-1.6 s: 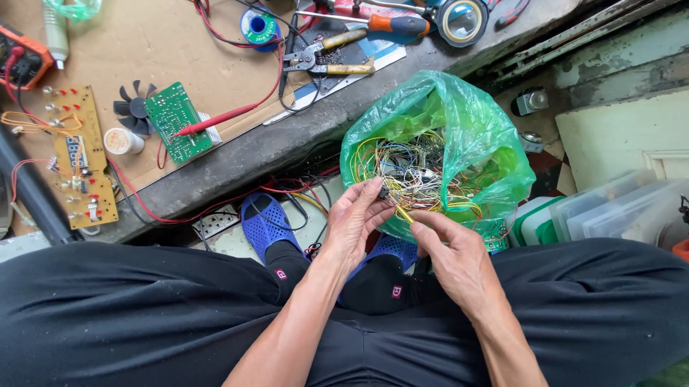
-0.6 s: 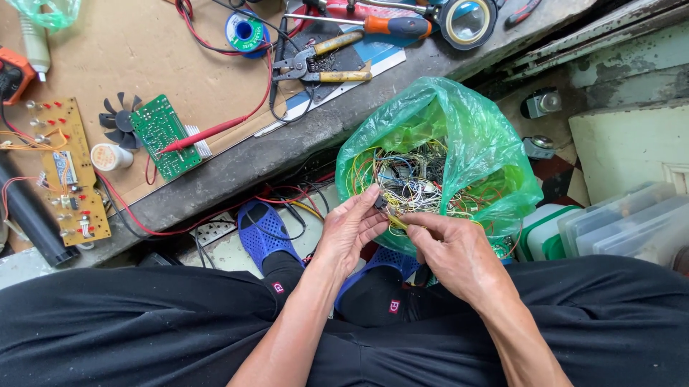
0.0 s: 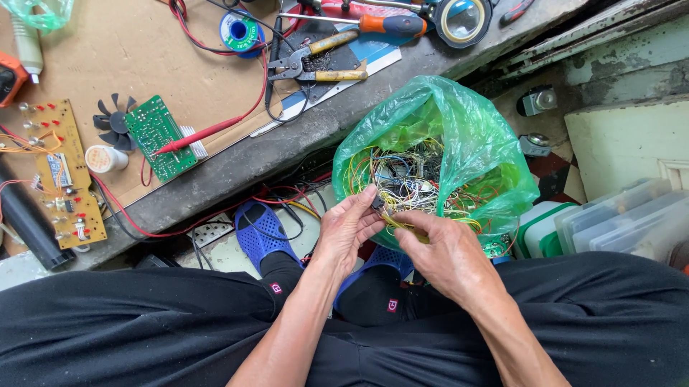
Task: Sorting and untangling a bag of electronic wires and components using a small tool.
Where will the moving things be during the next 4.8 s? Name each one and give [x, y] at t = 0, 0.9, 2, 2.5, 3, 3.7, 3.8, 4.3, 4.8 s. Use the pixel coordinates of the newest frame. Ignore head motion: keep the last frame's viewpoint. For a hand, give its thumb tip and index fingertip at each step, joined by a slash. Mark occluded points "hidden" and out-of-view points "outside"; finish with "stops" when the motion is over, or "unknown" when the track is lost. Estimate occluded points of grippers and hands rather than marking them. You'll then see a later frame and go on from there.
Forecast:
right hand: [403, 230]/[388, 218] [409, 227]/[394, 219] [414, 232]/[395, 223] [409, 231]/[391, 220] [413, 231]/[394, 222] [408, 236]/[396, 221] [410, 234]/[397, 223] [412, 241]/[396, 226] [412, 239]/[397, 230]

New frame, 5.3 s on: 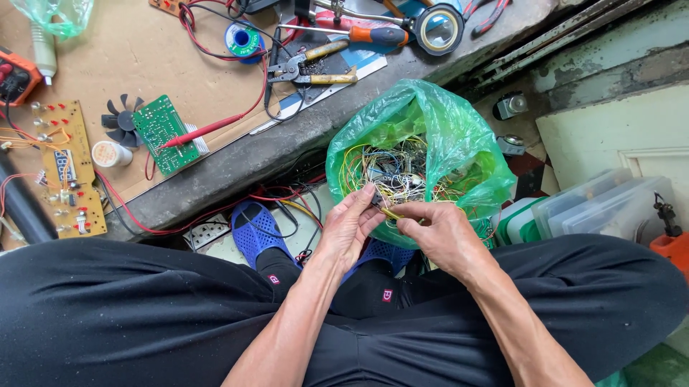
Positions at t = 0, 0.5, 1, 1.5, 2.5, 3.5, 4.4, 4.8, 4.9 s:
small black electronic component: [376, 199] [377, 201] [378, 203] [378, 203] [377, 204] [377, 199] [380, 215] stops
left hand: [370, 186]/[374, 191] [371, 188]/[374, 193] [371, 190]/[374, 197] [372, 190]/[376, 197] [372, 191]/[373, 197] [371, 188]/[375, 192] [372, 211]/[380, 208] [380, 217]/[381, 210] [380, 216]/[380, 209]
right hand: [402, 225]/[391, 212] [404, 223]/[391, 217] [400, 228]/[388, 220] [402, 224]/[391, 220] [396, 231]/[384, 219] [401, 225]/[390, 214] [391, 205]/[392, 201] stops

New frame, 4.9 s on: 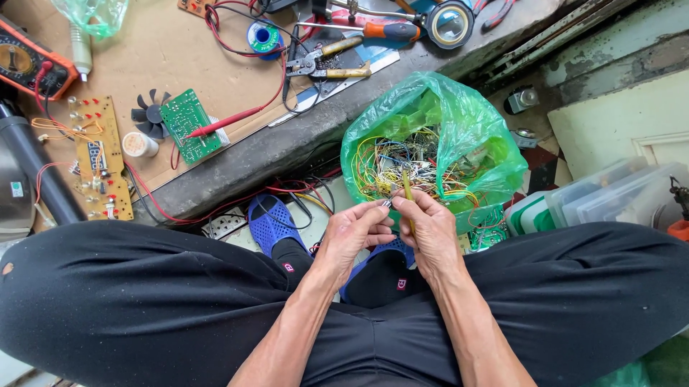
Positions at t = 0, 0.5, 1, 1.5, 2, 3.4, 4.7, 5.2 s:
left hand: [387, 209]/[388, 202] [385, 211]/[385, 198] [385, 211]/[388, 196] [384, 209]/[386, 196] [376, 204]/[389, 202] [373, 202]/[377, 202] [373, 216]/[373, 198] [377, 214]/[376, 199]

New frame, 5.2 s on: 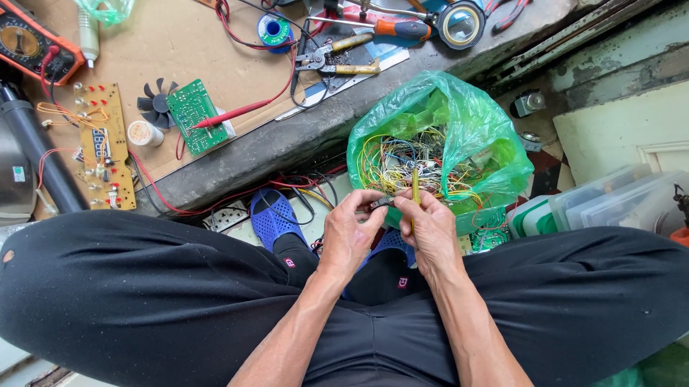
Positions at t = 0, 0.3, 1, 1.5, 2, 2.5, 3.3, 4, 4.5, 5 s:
yellow craft knife: [416, 199] [412, 197] [417, 196] [417, 195] [428, 212] [413, 228] [414, 229] [426, 240] [428, 245] [423, 241]
small black electronic component: [380, 202] [382, 201] [388, 204] [390, 207] [389, 207] [393, 206] [394, 203] stops
left hand: [384, 211]/[382, 196] [387, 209]/[383, 198] [390, 212]/[391, 204] [389, 214]/[390, 206] [386, 208]/[393, 208] [390, 207]/[393, 199] [397, 211]/[395, 199] [399, 211]/[398, 198] stops
right hand: [396, 197]/[402, 196] [396, 196]/[399, 196] [402, 196]/[402, 199] [402, 196]/[402, 200] [423, 203]/[411, 216] [419, 239]/[409, 227] [418, 234]/[406, 225] [424, 227]/[406, 231] [423, 226]/[411, 226] [420, 223]/[410, 221]

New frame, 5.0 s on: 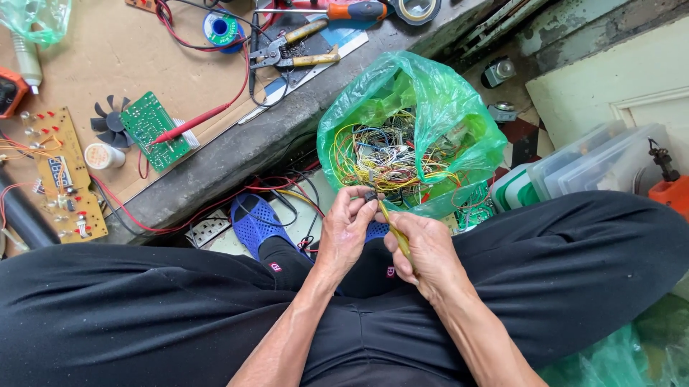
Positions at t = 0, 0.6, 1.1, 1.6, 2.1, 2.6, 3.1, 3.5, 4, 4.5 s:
yellow craft knife: [398, 233] [396, 231] [411, 232] [424, 238] [418, 231] [389, 217] [381, 217] [382, 217] [378, 215] [391, 209]
left hand: [373, 204]/[373, 190] [375, 203]/[378, 188] [381, 206]/[385, 190] [382, 212]/[386, 200] [382, 199]/[389, 194] [366, 186]/[385, 194] [363, 185]/[385, 195] [365, 187]/[385, 198] [356, 185]/[382, 194] [359, 184]/[385, 193]
right hand: [392, 216]/[384, 215] [397, 218]/[384, 214] [407, 221]/[392, 220] [419, 226]/[402, 226] [414, 218]/[398, 220] [397, 219]/[384, 217] [385, 223]/[371, 217] [387, 221]/[376, 238] [381, 221]/[371, 230] [397, 209]/[389, 225]

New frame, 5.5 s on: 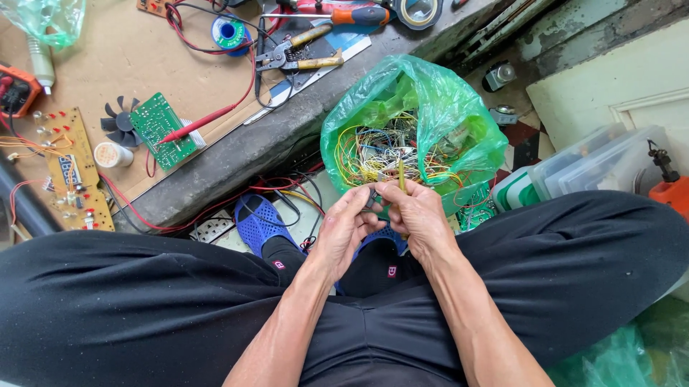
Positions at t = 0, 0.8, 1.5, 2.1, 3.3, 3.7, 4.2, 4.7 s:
yellow craft knife: [403, 185] [399, 220] [398, 219] [399, 216] [395, 218] [397, 218] [398, 219] [398, 225]
right hand: [379, 186]/[381, 189] [401, 230]/[397, 208] [403, 227]/[394, 207] [404, 225]/[397, 205] [398, 229]/[391, 210] [400, 227]/[392, 208] [405, 229]/[395, 210] [395, 225]/[388, 207]

